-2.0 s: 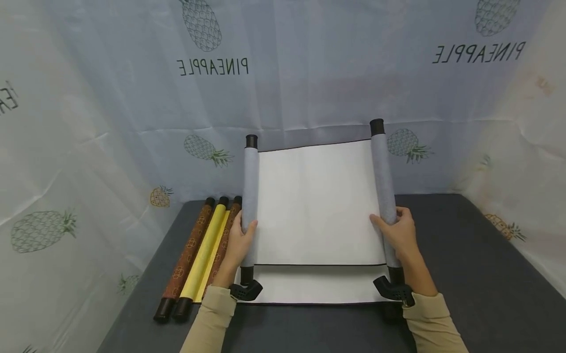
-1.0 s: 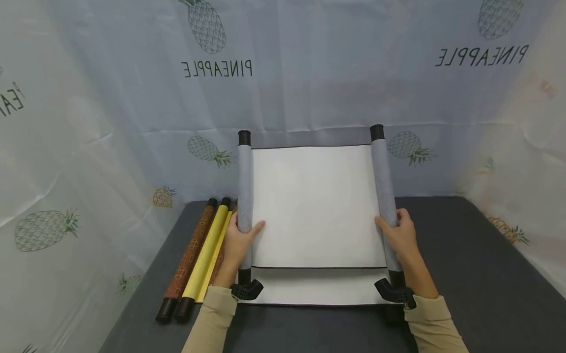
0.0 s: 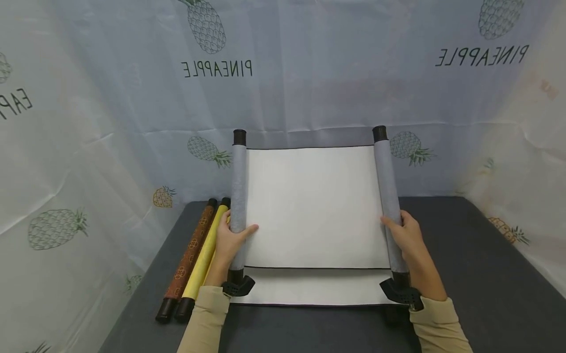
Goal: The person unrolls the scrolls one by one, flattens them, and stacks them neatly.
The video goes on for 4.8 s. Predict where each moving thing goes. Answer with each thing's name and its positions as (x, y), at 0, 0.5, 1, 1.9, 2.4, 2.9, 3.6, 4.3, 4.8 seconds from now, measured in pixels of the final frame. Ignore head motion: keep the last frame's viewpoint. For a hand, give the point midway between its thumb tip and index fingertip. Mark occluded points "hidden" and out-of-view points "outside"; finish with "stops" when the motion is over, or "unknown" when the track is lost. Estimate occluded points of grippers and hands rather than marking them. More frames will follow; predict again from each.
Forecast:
left hand: (243, 218) (243, 219) (244, 219) (241, 218) (239, 217) (235, 215) (237, 220) (230, 217) (230, 217)
right hand: (390, 216) (395, 216) (395, 217) (400, 217) (405, 217) (404, 218) (406, 219) (407, 215) (412, 215)

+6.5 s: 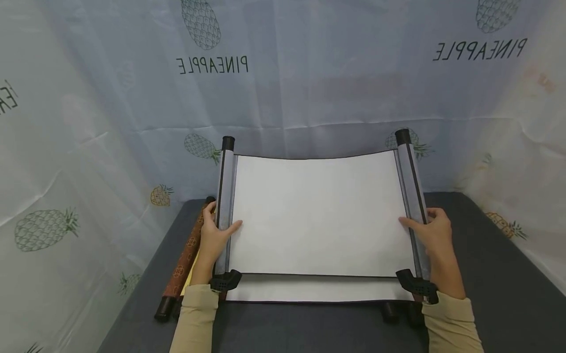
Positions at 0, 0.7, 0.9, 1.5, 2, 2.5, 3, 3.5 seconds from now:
gray-blue scroll with white paper: (318, 216) (320, 215) (321, 216) (327, 217) (330, 221) (332, 235) (335, 243) (334, 246)
left hand: (224, 212) (222, 215) (221, 214) (220, 213) (225, 216) (233, 227) (237, 234) (238, 236)
right hand: (421, 216) (430, 216) (431, 215) (443, 212) (444, 210) (444, 222) (443, 231) (442, 235)

